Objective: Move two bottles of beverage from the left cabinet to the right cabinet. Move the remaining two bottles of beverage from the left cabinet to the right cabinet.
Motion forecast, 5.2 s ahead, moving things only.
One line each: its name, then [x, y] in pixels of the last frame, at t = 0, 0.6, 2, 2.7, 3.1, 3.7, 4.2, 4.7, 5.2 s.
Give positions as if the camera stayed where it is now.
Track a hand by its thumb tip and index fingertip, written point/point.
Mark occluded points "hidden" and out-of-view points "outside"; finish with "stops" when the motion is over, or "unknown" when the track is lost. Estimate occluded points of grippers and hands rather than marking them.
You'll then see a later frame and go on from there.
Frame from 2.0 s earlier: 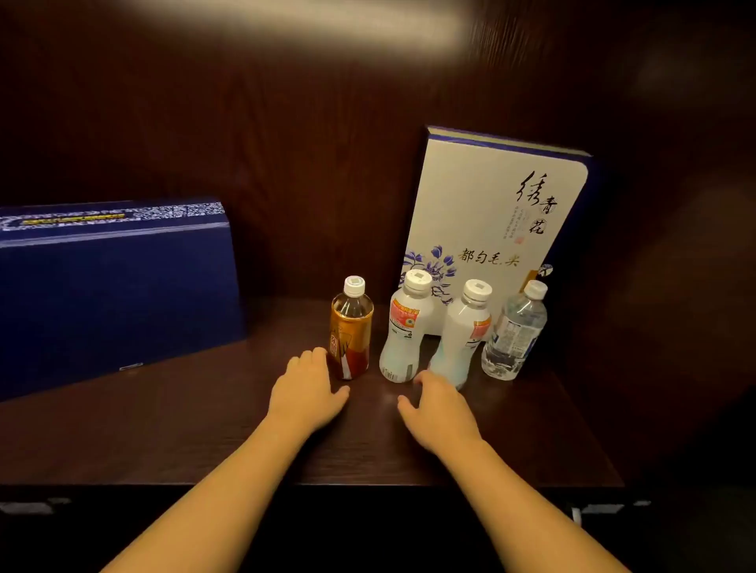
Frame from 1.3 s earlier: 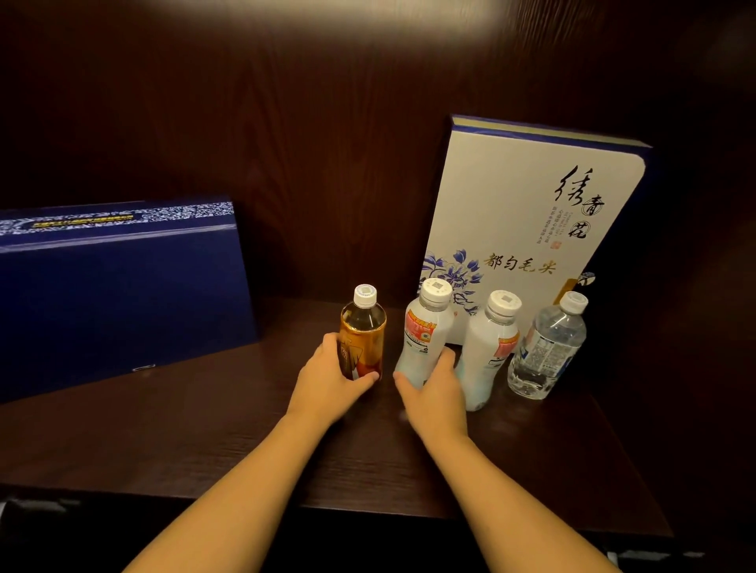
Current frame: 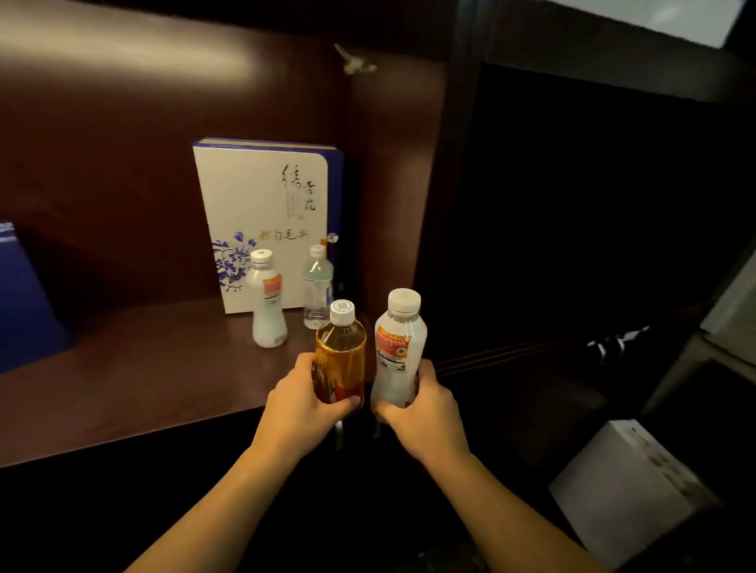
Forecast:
amber tea bottle: [340, 358] [512, 363] [454, 309] [463, 314] stops
white drink bottle: [398, 350] [574, 355] [495, 297] [505, 299] stops
left hand: [364, 400]/[330, 360] [538, 405]/[491, 364] [466, 333]/[435, 317] [473, 339]/[442, 320] [478, 346]/[443, 328] [395, 358]/[381, 362] [286, 337]/[262, 335] [294, 324]/[259, 312] [293, 321]/[260, 314]
right hand: [370, 399]/[402, 363] [547, 403]/[570, 366] [488, 331]/[494, 307] [500, 335]/[503, 310] [511, 337]/[513, 318] [435, 348]/[434, 349] [322, 327]/[328, 325] [312, 319]/[337, 293] [306, 313]/[329, 293]

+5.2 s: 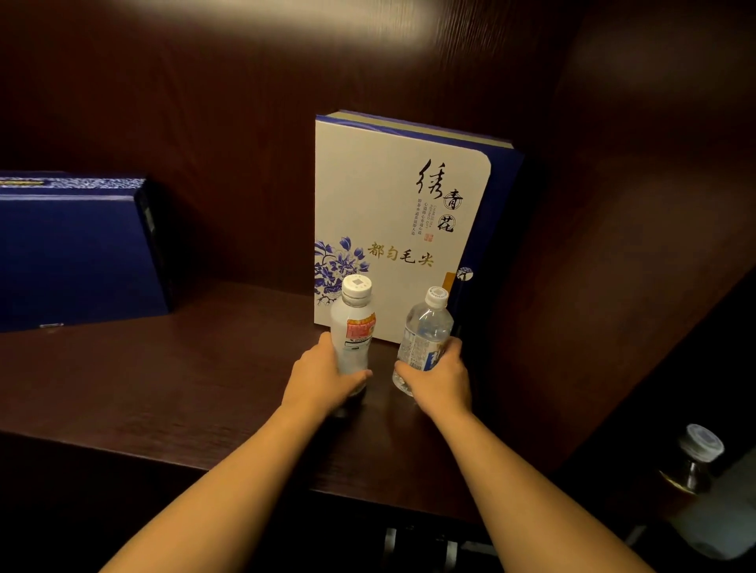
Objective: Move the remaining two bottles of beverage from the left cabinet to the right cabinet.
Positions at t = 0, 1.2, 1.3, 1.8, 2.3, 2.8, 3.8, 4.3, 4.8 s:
white drink bottle: [352, 332] [401, 541] outside outside outside outside outside outside outside
clear water bottle: [424, 343] outside outside outside outside outside outside outside outside
left hand: [374, 374]/[340, 346] outside/[389, 544] outside outside outside outside outside outside outside
right hand: [395, 364]/[435, 345] outside/[538, 571] outside outside outside outside outside outside outside

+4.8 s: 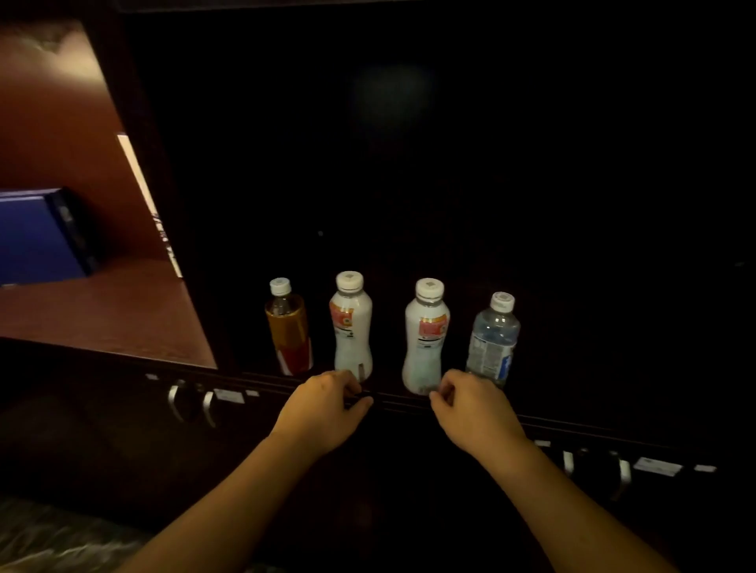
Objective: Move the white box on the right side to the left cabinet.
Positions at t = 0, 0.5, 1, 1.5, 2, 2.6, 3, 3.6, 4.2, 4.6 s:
white floral tea box: [154, 210] [154, 210] [154, 210] [154, 210] [154, 210] [179, 217] [180, 218] [171, 223] [160, 228] [152, 228]
left hand: [371, 397]/[361, 389] [120, 391]/[113, 393] [44, 338]/[37, 338] [123, 290]/[116, 291] [181, 290]/[166, 274] [189, 286]/[181, 263] [180, 291]/[172, 266] [161, 302]/[154, 276] [136, 316]/[132, 288] [117, 327]/[113, 298]
right hand: [432, 391]/[442, 400] [171, 382]/[183, 391] [102, 336]/[115, 340] [169, 290]/[182, 291] [228, 294]/[264, 278] [237, 284]/[276, 274] [235, 285]/[272, 275] [222, 297]/[257, 289] [204, 312]/[239, 306] [191, 324]/[226, 317]

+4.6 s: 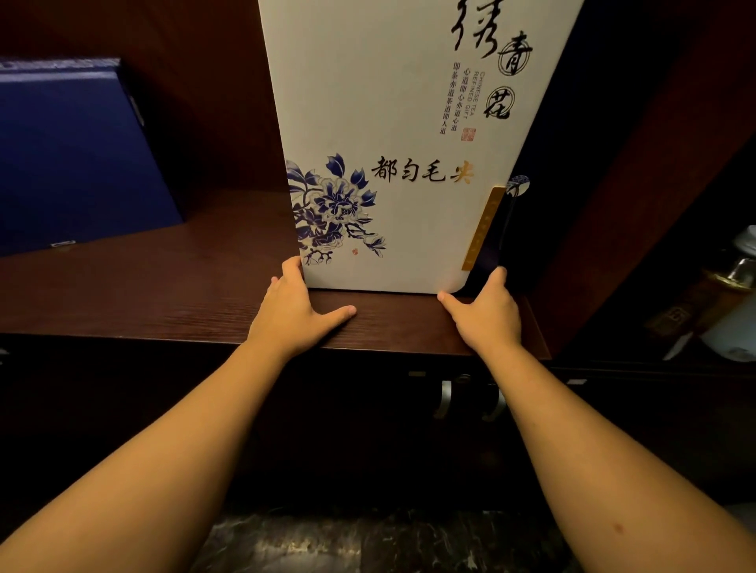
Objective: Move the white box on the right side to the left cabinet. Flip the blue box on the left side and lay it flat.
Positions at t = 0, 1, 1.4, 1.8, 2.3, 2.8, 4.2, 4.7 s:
white floral tea box: [413, 136] [409, 149] [407, 152] [396, 151] stops
blue gift box: [77, 160] [77, 160] [77, 160] [77, 160] [77, 160] [88, 178] [112, 220] [145, 234]
left hand: [356, 307]/[306, 259] [332, 332]/[281, 280] [333, 333]/[283, 283] [306, 353]/[286, 314] [29, 243]/[15, 221] outside [23, 107]/[7, 108] outside/[27, 60]
right hand: [442, 292]/[489, 277] [433, 322]/[483, 299] [433, 325]/[478, 309] [427, 349]/[466, 329] [69, 226]/[87, 218] outside outside outside/[45, 57]

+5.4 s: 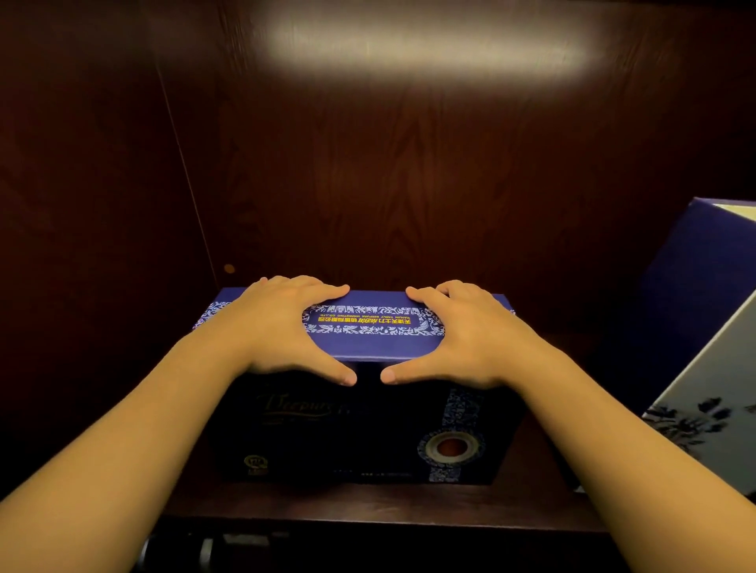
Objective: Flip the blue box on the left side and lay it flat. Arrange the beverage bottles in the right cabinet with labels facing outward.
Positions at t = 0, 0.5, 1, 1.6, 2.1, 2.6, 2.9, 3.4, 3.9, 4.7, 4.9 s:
left hand: [356, 376]/[351, 283] [355, 378]/[350, 290] [437, 421]/[430, 402] outside outside outside outside outside outside stops
right hand: [389, 373]/[408, 286] [388, 375]/[405, 289] [525, 428]/[522, 409] outside outside outside outside outside outside outside outside

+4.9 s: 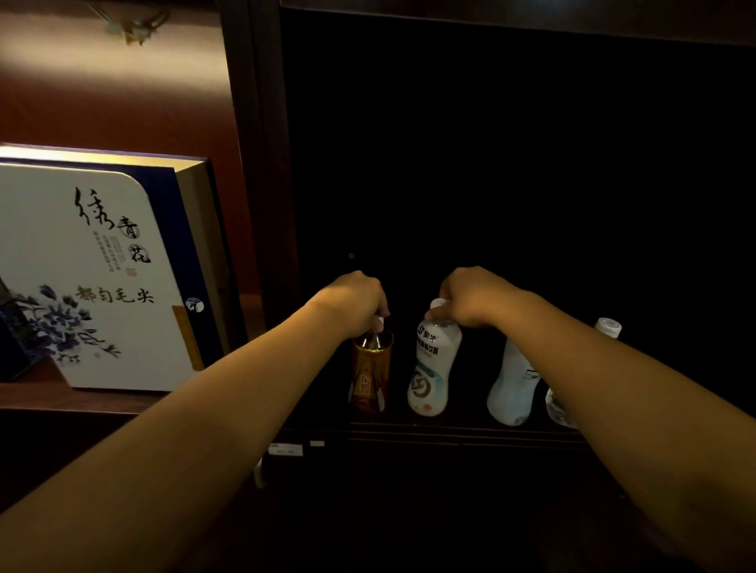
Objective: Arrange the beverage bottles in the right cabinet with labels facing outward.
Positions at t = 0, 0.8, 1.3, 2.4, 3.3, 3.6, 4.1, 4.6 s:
amber tea bottle: [371, 365] [372, 365] [369, 363] [442, 334] stops
white drink bottle: [435, 358] [433, 360] [431, 360] [468, 387] stops
white drink bottle: [514, 378] [514, 378] [514, 378] [529, 367] [509, 363] stops
clear water bottle: [581, 376] [581, 376] [581, 376] [725, 385] [727, 391] [721, 388] [729, 393] [711, 389]
left hand: [383, 321]/[387, 305] [380, 320]/[385, 305] [380, 320]/[386, 305] [555, 325]/[551, 306] [542, 318]/[510, 314] [530, 320]/[525, 297] [528, 320]/[523, 299] [536, 318]/[518, 302]
right hand: [427, 315]/[452, 315] [431, 325]/[427, 299] [433, 328]/[429, 298] [603, 334]/[591, 324] [585, 335]/[565, 317] [572, 331]/[580, 323] [556, 320]/[597, 316] [563, 334]/[568, 326]

